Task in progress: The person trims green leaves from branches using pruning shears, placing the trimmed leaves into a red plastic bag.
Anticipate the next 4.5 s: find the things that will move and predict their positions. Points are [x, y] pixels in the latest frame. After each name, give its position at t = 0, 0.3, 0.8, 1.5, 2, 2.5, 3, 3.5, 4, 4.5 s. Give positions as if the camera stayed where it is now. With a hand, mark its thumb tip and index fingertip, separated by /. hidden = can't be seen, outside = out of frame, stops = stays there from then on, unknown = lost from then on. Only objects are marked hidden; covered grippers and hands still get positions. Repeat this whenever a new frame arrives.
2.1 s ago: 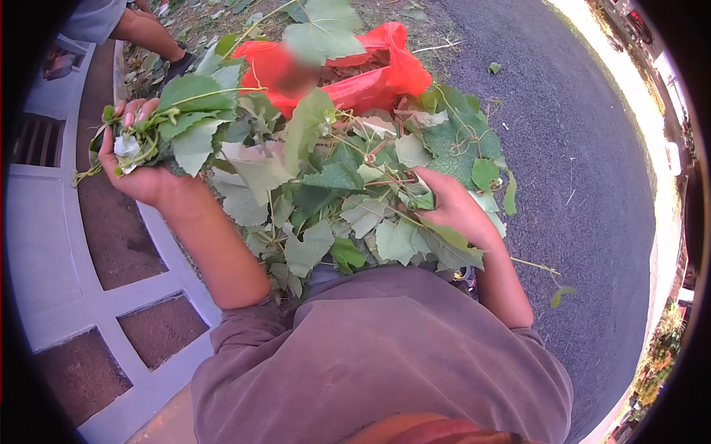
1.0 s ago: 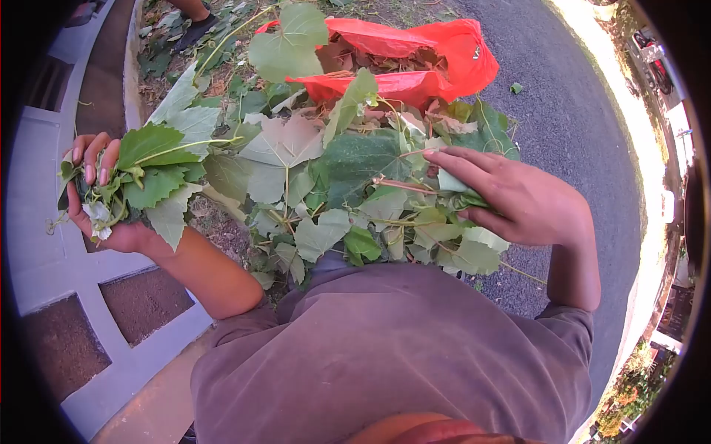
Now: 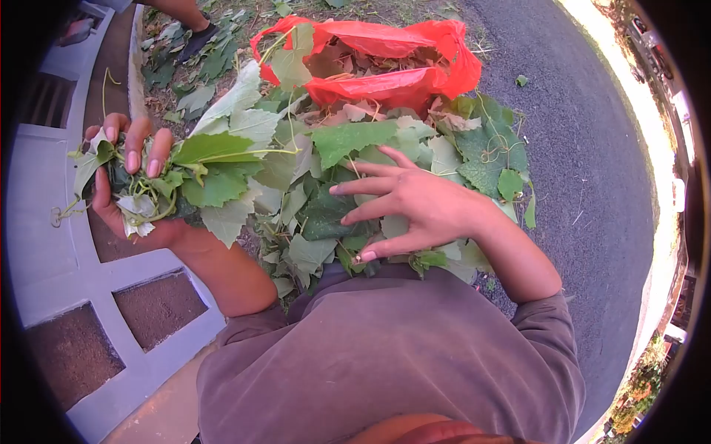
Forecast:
bunch of green vine leaves and shoots: [178, 178] [225, 155] [420, 149] [373, 3] [390, 48] [391, 68] [360, 67] [386, 57] [380, 56] [376, 55]
red plastic bag: [372, 61] [372, 61] [372, 61] [372, 61] [364, 71] [380, 68] [412, 74] [419, 61] [426, 80] [426, 80]
left hand: [97, 183]/[96, 136] [123, 132]/[136, 49] [410, 127]/[408, 96] [394, 17]/outside [410, 71]/[414, 43] [387, 86]/[397, 64] [379, 82]/[380, 59] [385, 74]/[371, 28] [466, 85]/[465, 48] [379, 72]/[375, 42]
right hand: [375, 258]/[356, 214] [417, 163]/[428, 70] [460, 165]/[463, 123] [511, 101]/[524, 79] [444, 56]/[436, 54] [429, 80]/[463, 66] [535, 90]/[537, 68] [516, 77]/[520, 64] [569, 297]/[549, 275] [651, 319]/[646, 305]

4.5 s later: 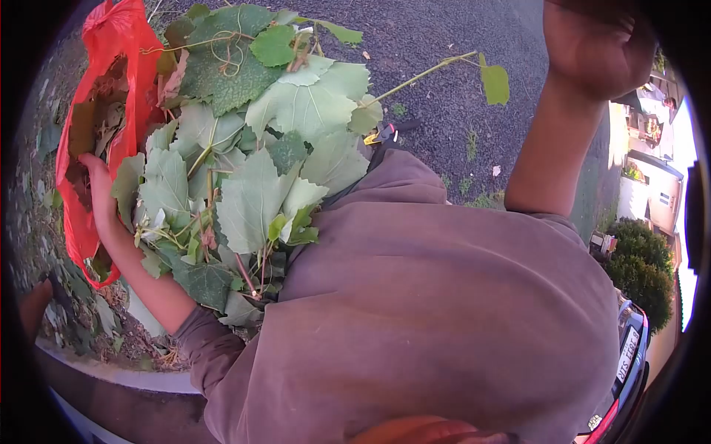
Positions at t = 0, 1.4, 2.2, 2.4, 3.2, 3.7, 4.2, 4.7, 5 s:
bunch of green vine leaves and shoots: [94, 139] hidden hidden [108, 167] [99, 162] [87, 172] [97, 159] [105, 145] [102, 152]
black-handled pruning shears: hidden hidden [115, 138] [123, 125] [125, 132] [123, 140] [128, 142] [135, 132] [126, 129]
left hand: [111, 141]/[83, 134] [101, 171]/[88, 167] [93, 184]/[82, 171] [96, 184]/[84, 166] [109, 175]/[91, 155] [87, 179]/[73, 166] [95, 184]/[83, 163] [106, 165]/[97, 144] [106, 171]/[89, 152]

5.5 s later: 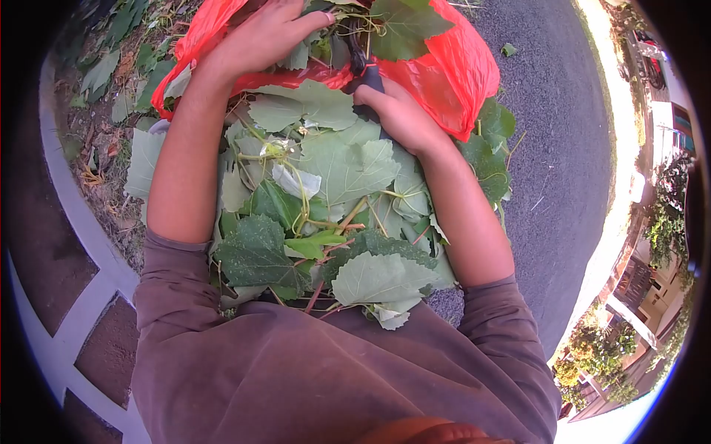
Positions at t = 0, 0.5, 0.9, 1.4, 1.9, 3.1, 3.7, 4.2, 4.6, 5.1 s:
bunch of green vine leaves and shoots: [324, 39] [336, 25] [347, 34] [346, 34] [331, 27] [322, 47] [296, 27] [330, 34] [316, 31] [322, 38]
left hand: [333, 13]/outside [341, 23]/outside [349, 42]/[364, 15] [349, 44]/[362, 17] [337, 35]/[346, 13] [320, 17]/[330, 26] outside [348, 17]/[342, 7] outside [308, 15]/[319, 19]
right hand: [356, 94]/[354, 104] [358, 95]/[352, 98] [364, 90]/[357, 95] [364, 89]/[356, 87] [354, 90]/[358, 94] [352, 94]/[344, 99] stops

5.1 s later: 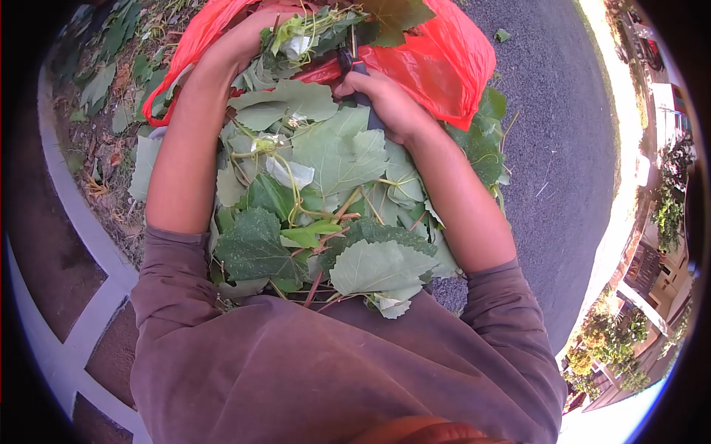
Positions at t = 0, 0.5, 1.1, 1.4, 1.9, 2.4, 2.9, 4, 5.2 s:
bunch of green vine leaves and shoots: [309, 36] [311, 38] [292, 26] [327, 30] [316, 50] [314, 46] [336, 40] [314, 39] [358, 26]
left hand: [292, 15]/[305, 18] [301, 12]/[307, 13] outside [323, 4]/outside [328, 23]/[324, 17] [321, 20]/[317, 11] [335, 13]/[330, 4] [316, 9]/[320, 19] [356, 52]/[351, 2]
right hand: [340, 84]/[334, 91] [331, 90]/[335, 98] [334, 86]/[330, 92] [338, 85]/[332, 89] [331, 83]/[329, 93] [335, 77]/[332, 85] [333, 78]/[336, 88] [344, 84]/[334, 86] [350, 72]/[342, 81]

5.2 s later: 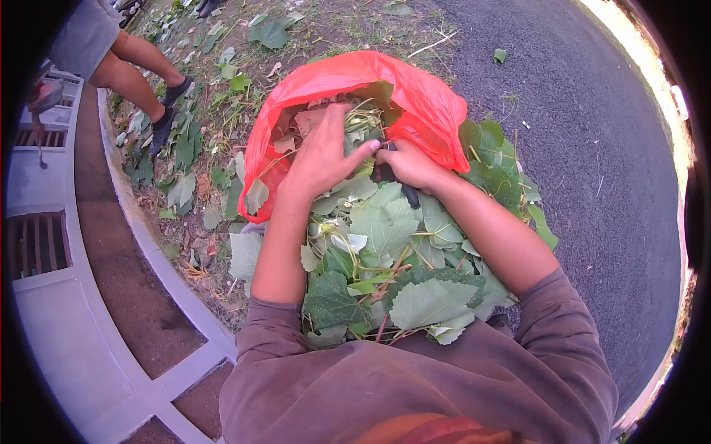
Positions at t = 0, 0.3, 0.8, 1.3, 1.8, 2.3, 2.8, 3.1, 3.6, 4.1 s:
bunch of green vine leaves and shoots: [361, 124] [356, 128] [356, 124] [343, 120] [337, 118] [349, 122] [350, 128] [350, 130] [346, 129] [330, 122]
left hand: [368, 144]/[349, 107] [356, 153]/[342, 107] [362, 141]/[339, 98] [345, 140]/[335, 105] [341, 122]/[340, 115] [354, 135]/[349, 119] [356, 137]/[353, 123] [358, 137]/[357, 131] [353, 137]/[356, 129] [328, 117]/[332, 114]
right hand: [375, 157]/[373, 165] [374, 159]/[372, 168] [374, 161]/[373, 168] [375, 166]/[375, 173] [374, 169]/[372, 175] [376, 169]/[375, 177] [374, 169]/[372, 177] [371, 173]/[373, 179] [363, 170]/[370, 173] [367, 169]/[369, 177]

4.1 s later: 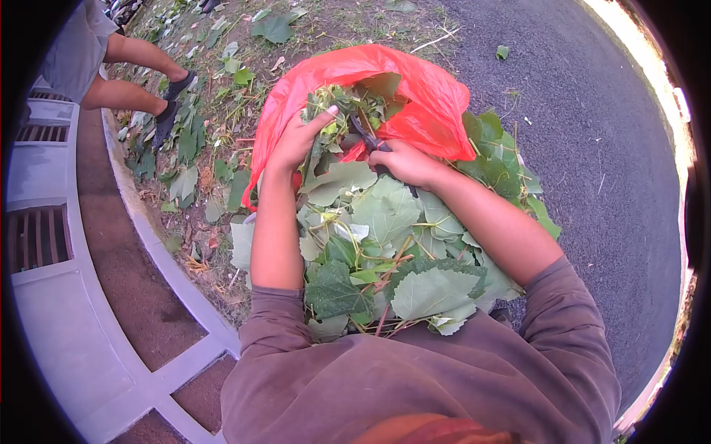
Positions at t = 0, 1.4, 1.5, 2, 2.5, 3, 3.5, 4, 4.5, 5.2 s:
bunch of green vine leaves and shoots: [333, 113] [345, 106] [349, 110] [360, 114] [351, 111] [319, 107] [315, 113] [325, 123] [318, 124] [314, 130]
black-handled pruning shears: [374, 144] [377, 145] [378, 145] [382, 144] [383, 141] [360, 140] stops
left hand: [332, 109]/[335, 106] [351, 109]/[344, 99] [358, 113]/[344, 96] [368, 125]/[346, 105] [361, 120]/[346, 103] [323, 108]/[322, 99] [325, 114]/[324, 100] [335, 125]/[332, 116] [327, 125]/[328, 109] [328, 129]/[327, 110]
right hand: [369, 160]/[372, 168] [372, 163]/[376, 169] [373, 163]/[376, 168] [373, 160]/[376, 167] [367, 155]/[372, 162] [360, 157]/[366, 163] [359, 150]/[362, 155] [350, 150]/[357, 154] [347, 150]/[353, 155] [345, 156]/[355, 160]

